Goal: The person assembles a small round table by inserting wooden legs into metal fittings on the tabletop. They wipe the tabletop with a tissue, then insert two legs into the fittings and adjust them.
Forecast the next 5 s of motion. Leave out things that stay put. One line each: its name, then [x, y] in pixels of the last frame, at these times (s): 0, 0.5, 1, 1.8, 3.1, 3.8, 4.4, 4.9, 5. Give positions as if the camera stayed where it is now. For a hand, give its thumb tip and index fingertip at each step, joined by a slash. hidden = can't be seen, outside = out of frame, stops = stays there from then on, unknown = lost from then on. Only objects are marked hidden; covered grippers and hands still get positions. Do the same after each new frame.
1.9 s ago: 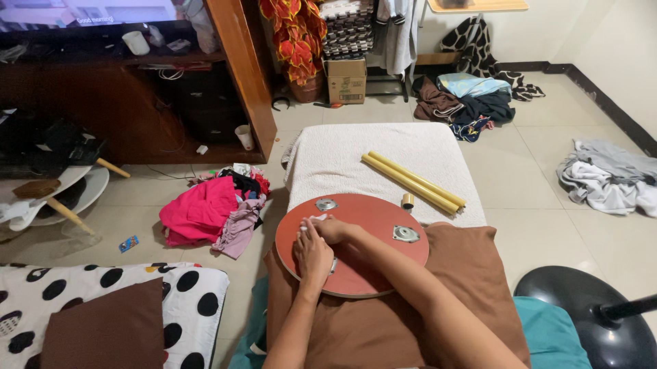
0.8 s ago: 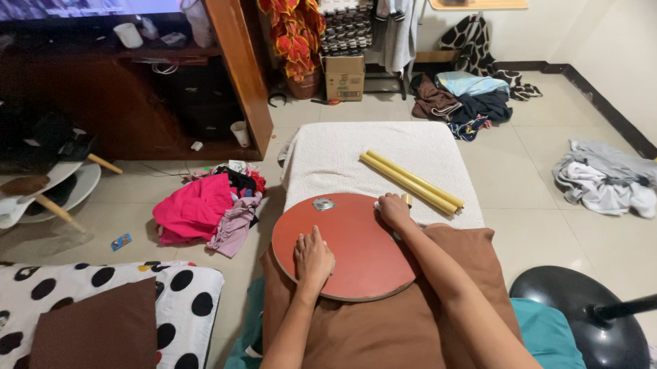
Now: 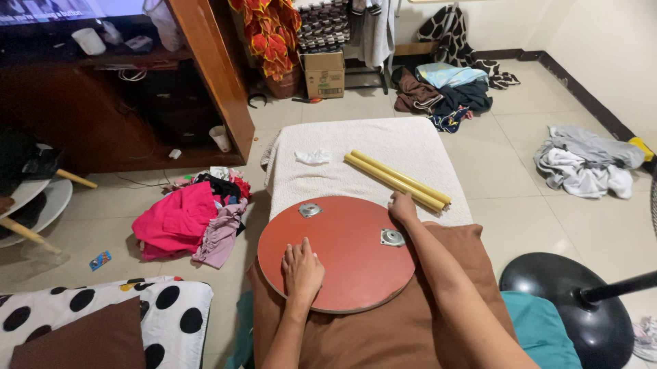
short wooden leg stub: [401, 212] [406, 217] [399, 228] stops
right hand: [389, 198]/[392, 191] [402, 203]/[398, 195] [399, 226]/[393, 213] [391, 226]/[400, 222] [395, 230]/[390, 216] [395, 232]/[394, 218] [398, 231]/[391, 210] stops

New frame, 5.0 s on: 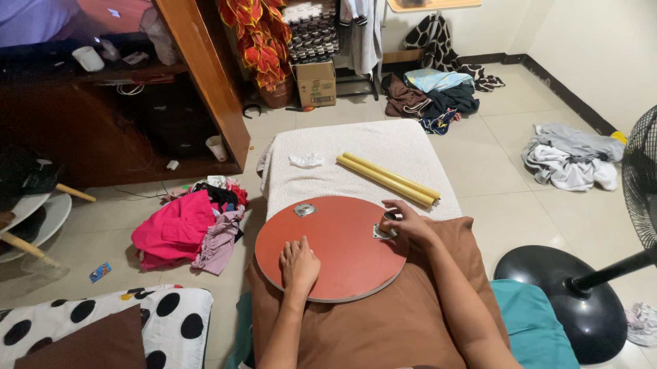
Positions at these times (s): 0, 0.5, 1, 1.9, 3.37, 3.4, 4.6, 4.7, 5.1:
round red tabletop: [332, 249] [333, 249] [333, 249] [333, 250] [333, 249] [333, 249] [334, 250] [335, 247] [354, 235]
left hand: [310, 251]/[301, 237] [309, 251]/[301, 237] [310, 252]/[302, 237] [311, 252]/[302, 237] [311, 252]/[302, 237] [311, 252]/[302, 237] [267, 239]/[255, 238] [269, 237]/[257, 236] [292, 216]/[283, 216]
right hand: [386, 224]/[383, 205] [387, 224]/[386, 206] [388, 226]/[384, 207] [385, 227]/[386, 210] [387, 224]/[387, 204] [387, 224]/[386, 203] [390, 216]/[387, 222] [389, 214]/[388, 220] [411, 205]/[410, 212]

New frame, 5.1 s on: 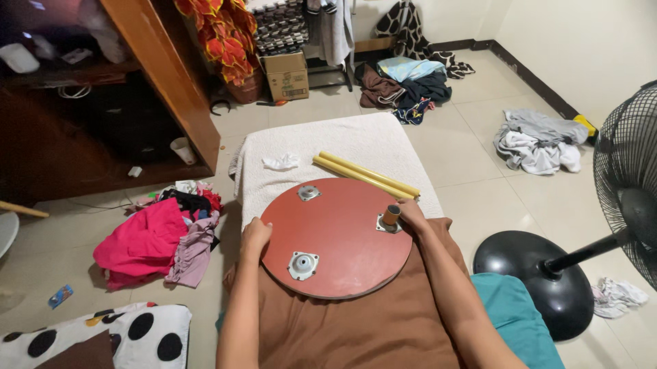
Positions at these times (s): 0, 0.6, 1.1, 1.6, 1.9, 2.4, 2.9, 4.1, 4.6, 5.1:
long wooden table leg: [370, 173] [370, 173] [370, 173] [370, 173] [370, 173] [370, 173] [364, 169] [331, 138] [238, 169] [263, 181]
left hand: [270, 224]/[259, 225] [335, 216]/[327, 211] [377, 228]/[376, 212] [375, 228]/[378, 213] [376, 228]/[377, 212] [376, 229]/[376, 216] [376, 230]/[376, 217] [348, 212]/[348, 203] [269, 206]/[263, 196] [281, 209]/[269, 196]
right hand: [392, 204]/[392, 211] [395, 208]/[397, 209] [385, 214]/[383, 207] [386, 222]/[380, 209] [380, 226]/[379, 208] [382, 219]/[385, 211] [404, 193]/[401, 186] [370, 196]/[372, 181] [285, 237]/[276, 222] [287, 249]/[277, 236]

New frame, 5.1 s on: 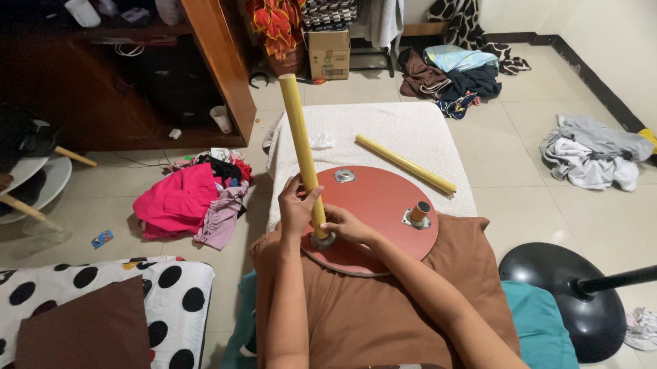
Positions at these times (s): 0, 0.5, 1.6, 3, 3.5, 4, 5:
long wooden table leg: [305, 157] [310, 160] [309, 164] [314, 165] [311, 167] [312, 166] [311, 171]
left hand: [322, 187]/[312, 173] [322, 191]/[314, 170] [326, 188]/[315, 177] [324, 202]/[314, 170] [317, 200]/[300, 164] [320, 201]/[307, 167] [325, 200]/[306, 166]
right hand: [320, 227]/[312, 213] [324, 230]/[316, 216] [325, 223]/[315, 205] [317, 185]/[310, 165] [317, 189]/[311, 162] [316, 193]/[311, 169] [315, 196]/[310, 175]

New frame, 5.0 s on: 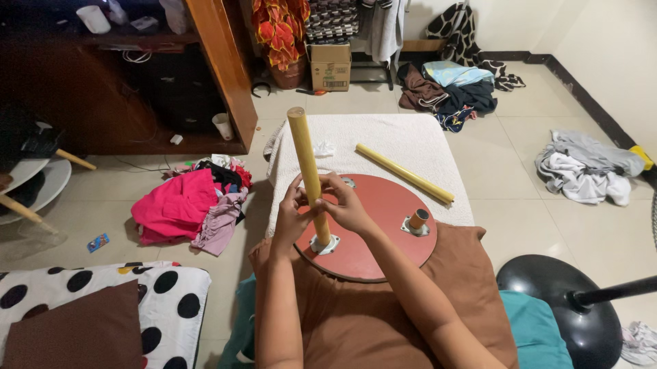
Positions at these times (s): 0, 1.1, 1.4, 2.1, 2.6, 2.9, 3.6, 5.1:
long wooden table leg: [404, 173] [404, 173] [404, 173] [404, 173] [404, 173] [404, 173] [400, 167] [344, 114]
left hand: [325, 207]/[307, 172] [323, 211]/[313, 177] [324, 208]/[308, 173] [322, 208]/[310, 175] [340, 213]/[334, 196] [356, 218]/[365, 198] [359, 223]/[364, 206] [356, 225]/[358, 211]
right hand: [315, 202]/[310, 181] [312, 201]/[311, 182] [315, 202]/[309, 181] [315, 201]/[309, 184] [346, 196]/[340, 183] [390, 178]/[390, 169] [420, 194]/[424, 186] [339, 157]/[340, 150]

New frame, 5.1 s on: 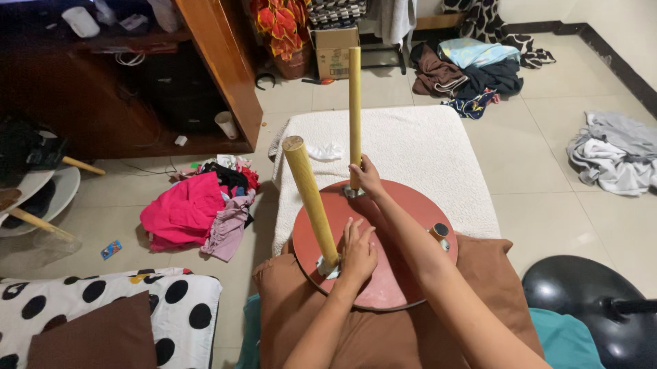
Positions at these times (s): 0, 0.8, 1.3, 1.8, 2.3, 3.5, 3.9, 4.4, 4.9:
long wooden table leg: [355, 119] [344, 121] [337, 122] [348, 119] [351, 118] stops
right hand: [351, 163]/[352, 154] [349, 170]/[350, 155] [343, 173]/[353, 159] [348, 174]/[350, 159] [345, 177]/[350, 162] [344, 182]/[351, 165] [350, 178]/[347, 162] [343, 181]/[349, 168] [352, 162]/[350, 153]

